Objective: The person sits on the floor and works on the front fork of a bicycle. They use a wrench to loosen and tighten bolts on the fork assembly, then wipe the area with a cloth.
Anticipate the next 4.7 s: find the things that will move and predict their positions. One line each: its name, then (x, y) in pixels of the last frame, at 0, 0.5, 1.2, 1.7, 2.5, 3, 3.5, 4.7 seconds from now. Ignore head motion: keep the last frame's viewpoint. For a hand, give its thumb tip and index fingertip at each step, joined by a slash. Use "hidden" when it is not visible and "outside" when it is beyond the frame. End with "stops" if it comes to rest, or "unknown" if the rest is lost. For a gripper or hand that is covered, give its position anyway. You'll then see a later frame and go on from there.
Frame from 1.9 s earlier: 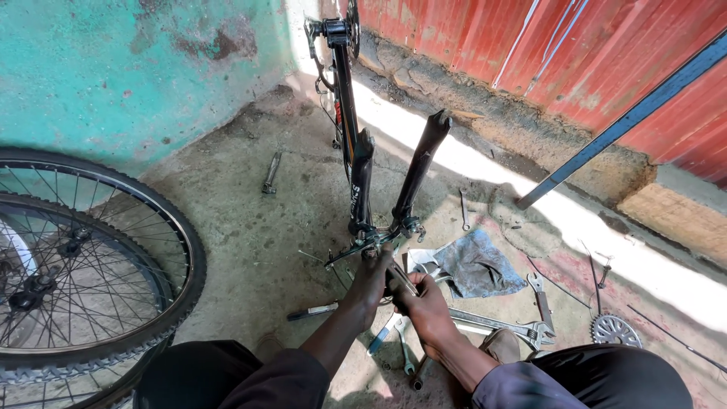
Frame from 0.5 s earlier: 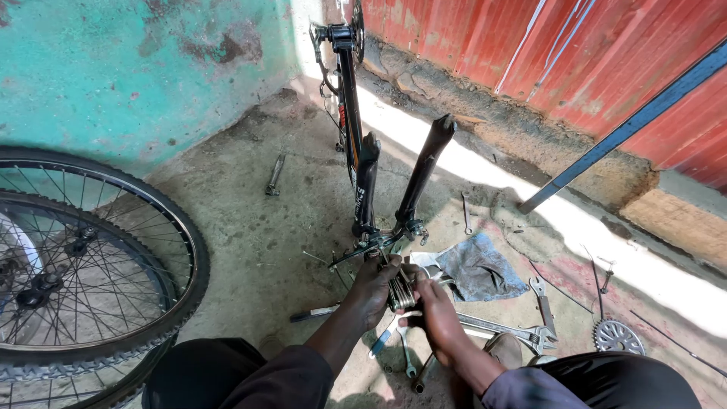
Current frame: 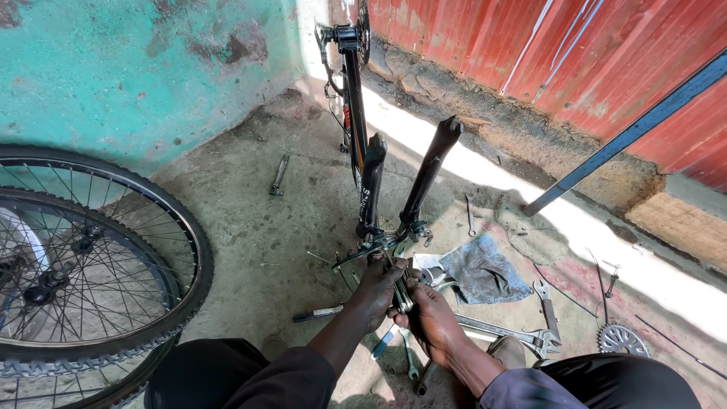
folding hex key multi-tool: (402, 295) (405, 294) (404, 284) (402, 282) (404, 281) (412, 290) (448, 294) (449, 312)
left hand: (402, 266)/(407, 266) (399, 271)/(408, 264) (387, 251)/(391, 256) (384, 249)/(388, 252) (385, 254)/(392, 253) (389, 251)/(395, 254) (385, 246)/(396, 244) (386, 237)/(386, 236)
right hand: (409, 280)/(396, 286) (400, 307)/(416, 296) (403, 299)/(418, 280) (399, 302)/(407, 273) (401, 297)/(405, 287) (409, 301)/(407, 294) (451, 287)/(443, 283) (447, 307)/(449, 301)

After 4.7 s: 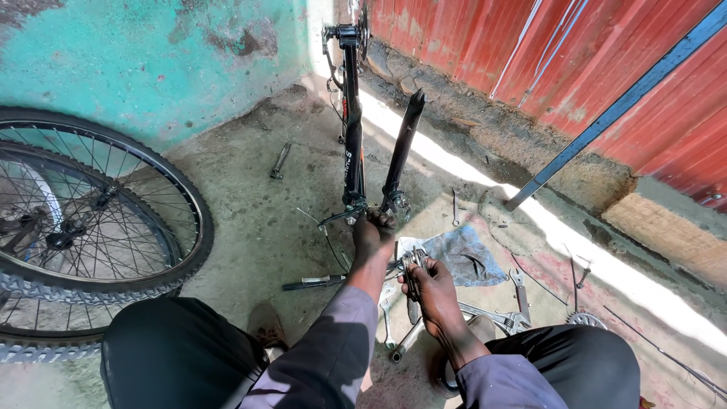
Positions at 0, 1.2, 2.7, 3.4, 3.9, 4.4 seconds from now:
folding hex key multi-tool: (413, 273) (413, 269) (355, 240) hidden hidden hidden
metal brake arm with pad: (343, 216) (343, 216) hidden (354, 213) (355, 221) (357, 205)
left hand: (370, 215)/(370, 214) (365, 218)/(374, 211) (350, 198)/(360, 209) (355, 224)/(355, 218) (350, 222)/(354, 217) (353, 209)/(351, 209)
right hand: (411, 266)/(415, 265) (411, 264)/(411, 263) (351, 249)/(349, 224) (374, 214)/(361, 221) (374, 222)/(371, 229) (368, 228)/(361, 236)

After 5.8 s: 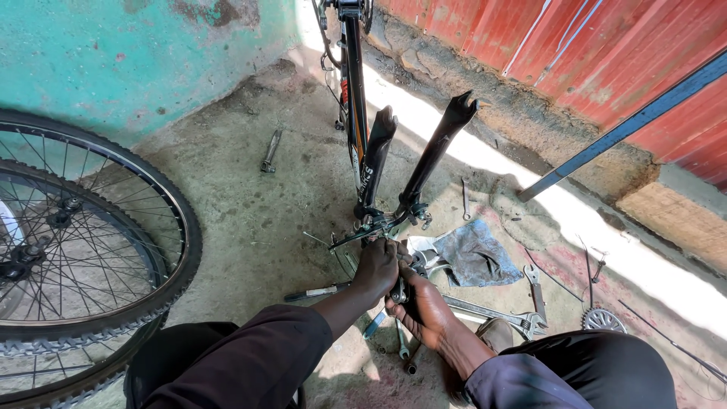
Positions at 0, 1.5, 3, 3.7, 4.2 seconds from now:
folding hex key multi-tool: (401, 287) (400, 274) (403, 275) (395, 272) (424, 302)
left hand: (392, 243)/(401, 256) (389, 237)/(400, 255) (400, 242)/(405, 241) (389, 240)/(405, 249) (442, 260)/(445, 282)
right hand: (403, 267)/(388, 274) (417, 269)/(395, 274) (414, 275)/(404, 284) (414, 283)/(418, 275) (437, 224)/(431, 234)

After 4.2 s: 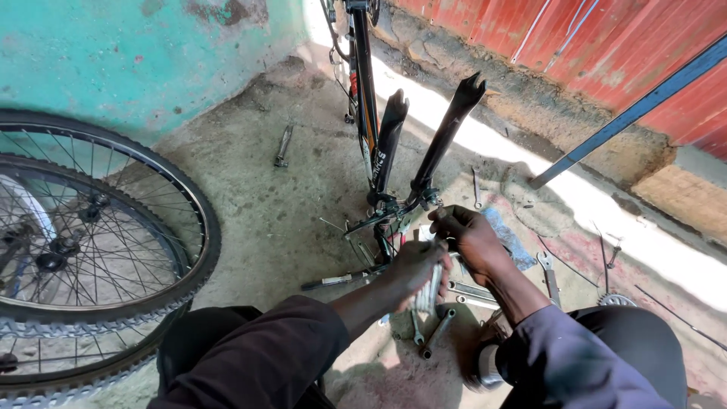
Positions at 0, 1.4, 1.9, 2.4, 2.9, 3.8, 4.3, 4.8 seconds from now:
metal brake arm with pad: (369, 222) (380, 209) (385, 209) stops
left hand: (444, 246)/(447, 267) (372, 219)/(368, 212) (377, 218)/(375, 208) stops
right hand: (438, 211)/(433, 220) (391, 223)/(392, 229) (394, 215)/(387, 228) (395, 217)/(391, 228) (391, 222)/(395, 229) (394, 224)/(390, 220) (392, 220)/(390, 223) (396, 218)/(398, 211)

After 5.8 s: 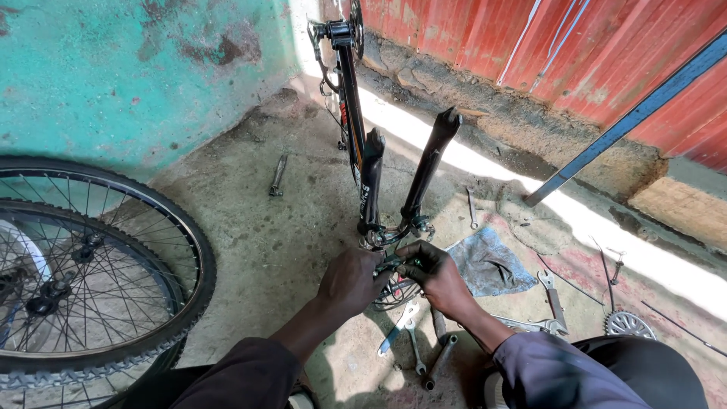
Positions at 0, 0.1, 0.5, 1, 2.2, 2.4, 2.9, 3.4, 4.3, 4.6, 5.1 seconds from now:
metal brake arm with pad: (390, 265) (390, 261) (399, 261) (420, 290) (408, 276) (407, 279) (408, 275) (408, 280) (414, 278) (414, 286) (413, 280)
left hand: (386, 273)/(378, 265) (388, 274)/(379, 268) (397, 275)/(389, 266) (420, 317)/(411, 315) (409, 285)/(407, 266) (418, 286)/(415, 269) (414, 286)/(413, 267) (416, 282)/(413, 269) (408, 269)/(406, 259) (413, 272)/(409, 265) (406, 272)/(406, 265)
right hand: (400, 271)/(400, 254) (399, 269)/(402, 251) (409, 265)/(414, 267) (422, 280)/(431, 280) (423, 286)/(421, 275) (423, 290)/(422, 279) (423, 285)/(424, 268) (423, 291)/(407, 279) (428, 269)/(423, 267) (419, 265)/(418, 269) (410, 292)/(405, 266)

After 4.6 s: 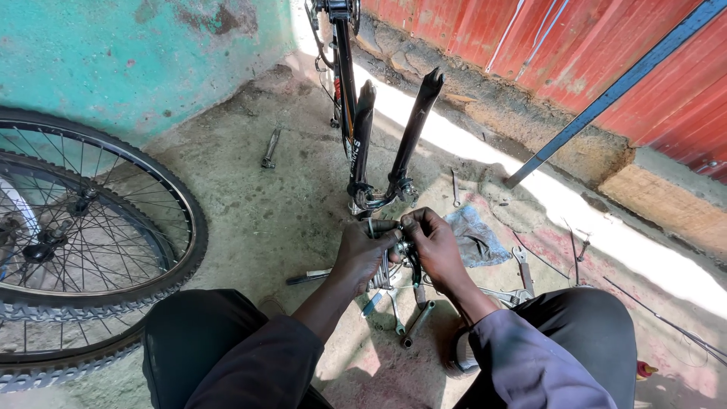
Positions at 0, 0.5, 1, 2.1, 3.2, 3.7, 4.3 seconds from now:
folding hex key multi-tool: (381, 273) (378, 272) (372, 270) (365, 261) (364, 254) (352, 244) (357, 245)
metal brake arm with pad: (400, 242) (399, 236) (398, 233) (388, 232) (375, 223) (369, 208) (380, 211)
left hand: (400, 231)/(396, 226) (393, 231)/(394, 226) (395, 231)/(394, 222) (385, 223)/(385, 216) (368, 212)/(371, 215) (344, 201)/(347, 204) (349, 203)/(355, 206)
right hand: (405, 221)/(404, 226) (396, 244)/(392, 222) (398, 238)/(392, 219) (406, 240)/(405, 238) (394, 250)/(391, 236) (402, 251)/(396, 222) (409, 234)/(409, 225)

